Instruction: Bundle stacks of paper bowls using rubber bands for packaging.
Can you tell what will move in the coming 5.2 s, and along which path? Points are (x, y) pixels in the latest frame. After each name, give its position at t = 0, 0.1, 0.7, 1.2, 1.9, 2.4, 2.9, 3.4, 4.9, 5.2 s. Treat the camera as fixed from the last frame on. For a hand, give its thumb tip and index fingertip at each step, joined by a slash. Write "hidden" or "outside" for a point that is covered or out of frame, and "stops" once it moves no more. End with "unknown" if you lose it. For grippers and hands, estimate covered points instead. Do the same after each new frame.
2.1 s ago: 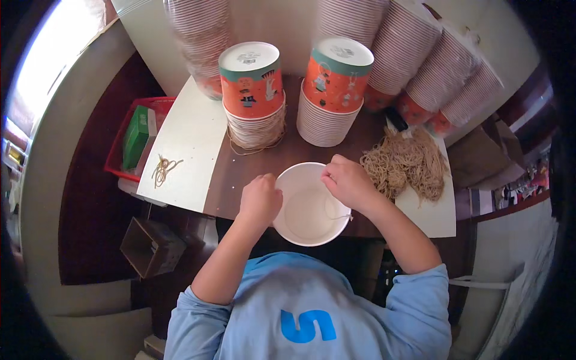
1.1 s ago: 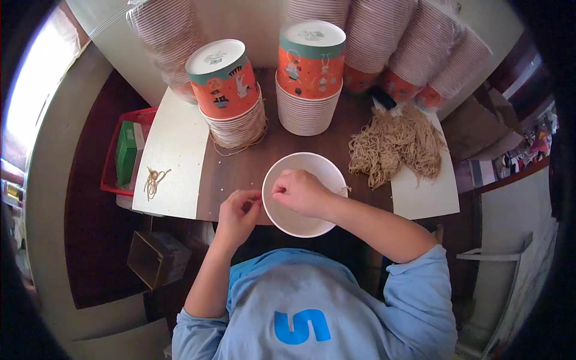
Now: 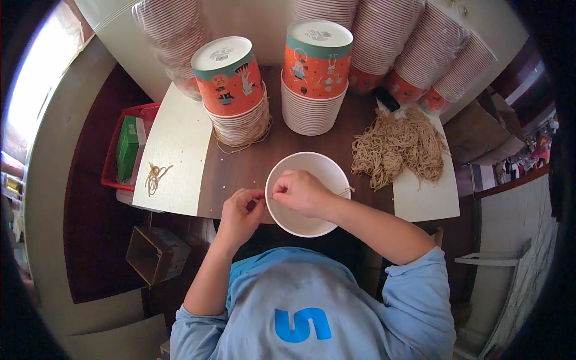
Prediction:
orange paper bucket with white interior: (308, 194) (308, 194) (302, 178) (299, 171) (295, 182) (295, 187) (263, 171) (258, 174) (260, 174) (256, 171)
piece of tan twine: (346, 191) (346, 191) (328, 160) (280, 208) (267, 207) (270, 225) (268, 212) (259, 216) stops
left hand: (262, 201)/(262, 195) (262, 201)/(263, 195) (271, 208)/(271, 209) (264, 205)/(267, 207) (266, 215)/(269, 212) (262, 226)/(259, 221) (264, 219)/(263, 219) (260, 225)/(257, 223) (256, 220)/(254, 219) (258, 221)/(254, 221)
right hand: (277, 195)/(279, 196) (277, 196)/(279, 196) (281, 201)/(277, 191) (290, 214)/(290, 206) (284, 209)/(284, 205) (278, 234)/(280, 232) (279, 214)/(277, 209) (269, 216)/(259, 216) (274, 212)/(270, 211) (277, 219)/(275, 210)

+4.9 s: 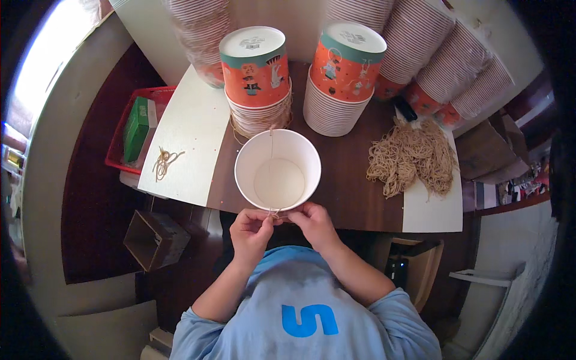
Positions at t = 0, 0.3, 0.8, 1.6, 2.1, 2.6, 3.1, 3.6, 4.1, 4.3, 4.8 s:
piece of tan twine: (275, 213) (275, 214) (274, 213) (273, 213) (275, 211) (276, 210) (280, 209) (277, 211) (275, 211) (277, 210) (285, 209)
left hand: (269, 217)/(267, 216) (271, 217)/(268, 217) (269, 216)/(266, 216) (267, 213)/(263, 214) (272, 219)/(270, 209) (276, 216)/(277, 212) (281, 218)/(280, 214) (272, 214)/(273, 214) (276, 219)/(272, 218) (269, 208)/(269, 208) (278, 223)/(284, 212)
right hand: (288, 210)/(283, 208) (292, 217)/(292, 209) (287, 222)/(286, 217) (291, 219)/(290, 214) (287, 221)/(284, 215) (292, 219)/(290, 217) (293, 219)/(291, 216) (293, 221)/(290, 218) (282, 222)/(278, 212) (281, 224)/(279, 217) (289, 218)/(289, 213)

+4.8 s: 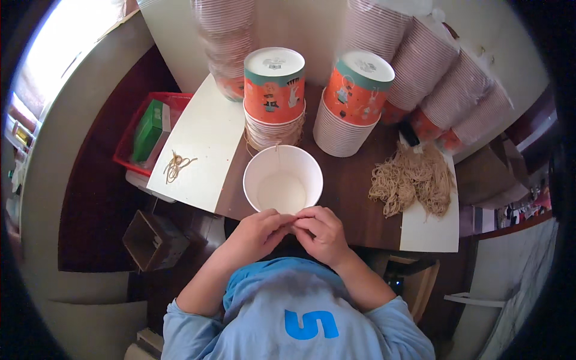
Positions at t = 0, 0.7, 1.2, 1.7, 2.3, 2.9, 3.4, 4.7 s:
orange paper bucket with white interior: (283, 182) (292, 188) (285, 194) (254, 163) (263, 63) (275, 82) stops
orange paper bucket with white interior: (358, 87) (358, 87) (358, 87) (358, 87) (358, 87) (355, 87) (364, 63) (310, 192)
piece of tan twine: (293, 219) (293, 224) (280, 209) hidden hidden hidden hidden hidden
left hand: (286, 231)/(293, 221) (289, 218)/(289, 214) (278, 224)/(276, 227) (212, 203)/(212, 169) (267, 85)/(221, 55) (283, 188)/(272, 162) (293, 206)/(286, 186) (274, 204)/(281, 186)
right hand: (296, 228)/(297, 223) (299, 232)/(301, 227) (313, 191)/(317, 164) (309, 177)/(305, 146) (289, 80)/(300, 51) (356, 95)/(366, 76) (379, 64)/(385, 52) (383, 187)/(386, 182)

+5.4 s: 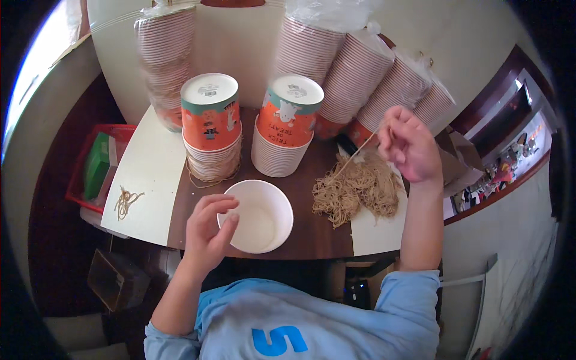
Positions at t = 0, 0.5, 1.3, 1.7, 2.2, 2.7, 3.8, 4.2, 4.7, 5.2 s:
piece of tan twine: (358, 151) (314, 213) (278, 256) (262, 254) (265, 261) (265, 270) (386, 161) (436, 97) (299, 198) (284, 186)
left hand: (235, 217)/(233, 202) (300, 257)/(301, 231) (273, 268)/(275, 270) (257, 254)/(269, 265) (261, 263)/(268, 268) (255, 274)/(258, 266) (236, 212)/(230, 193) (231, 213)/(225, 198) (239, 271)/(251, 240) (351, 234)/(360, 192)
right hand: (393, 121)/(388, 123) (322, 173)/(318, 179) (277, 281)/(258, 235) (271, 263)/(266, 254) (273, 265)/(273, 260) (273, 267)/(273, 265) unknown

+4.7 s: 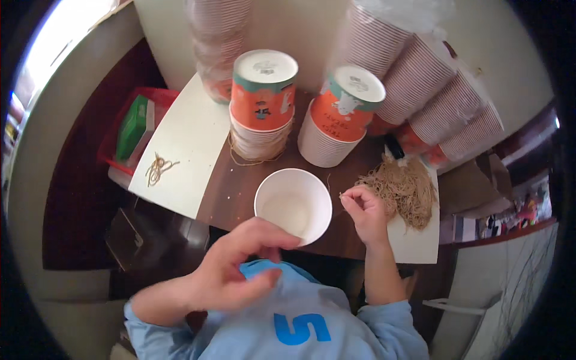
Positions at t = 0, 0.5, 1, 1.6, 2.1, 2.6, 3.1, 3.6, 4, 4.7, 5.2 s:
orange paper bucket with white interior: (293, 206) (293, 206) (279, 211) (285, 224) (286, 215) (280, 240) (280, 246) (283, 245) (301, 231) (306, 229) (307, 227)
piece of tan twine: (341, 195) (327, 180) (320, 211) (324, 218) (323, 225) (316, 203) (322, 199) (323, 198) (328, 180) (331, 192) (330, 189)
left hand: (275, 270)/(295, 240) (395, 252)/(414, 212) (246, 208)/(253, 191) (249, 202)/(262, 189) (244, 208)/(252, 194) (258, 210)/(259, 205) (264, 214)/(265, 210) (271, 212)/(267, 207) (275, 207)/(271, 206) (269, 206)/(272, 202) (270, 207)/(273, 200)
right hand: (343, 198)/(343, 197) (332, 207)/(333, 204) (311, 213)/(313, 212) (317, 222)/(319, 221) (317, 227)/(318, 224) (316, 225)/(317, 220) (306, 223)/(308, 222) (309, 222)/(310, 222) (312, 203)/(315, 201) (291, 209)/(292, 210) (289, 206)/(290, 207)

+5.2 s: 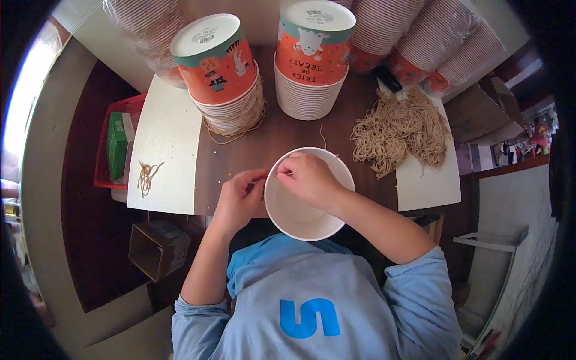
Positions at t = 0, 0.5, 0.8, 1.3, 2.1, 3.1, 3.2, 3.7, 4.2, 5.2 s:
orange paper bucket with white interior: (309, 194) (313, 182) (306, 148) (307, 147) (306, 149) (257, 143) stops
piece of tan twine: (325, 146) (284, 174) (272, 179) (285, 196) (287, 191) (267, 190) (266, 191) (267, 191) (263, 192) (262, 193)
left hand: (262, 182)/(265, 173) (267, 185)/(268, 180) (258, 185)/(260, 184) (278, 209)/(281, 211) (284, 210)/(286, 188) (265, 191)/(268, 191) (264, 192)/(267, 192) (262, 195)/(265, 195) (261, 195)/(261, 197) (261, 200)/(256, 194)
right hand: (283, 176)/(285, 176) (278, 180)/(277, 177) (317, 156)/(309, 143) (284, 224)/(285, 217) (288, 206)/(287, 201) (271, 191)/(264, 185) (269, 192)/(261, 186) (279, 192)/(277, 183) (271, 193)/(273, 189) (272, 188)/(265, 189)

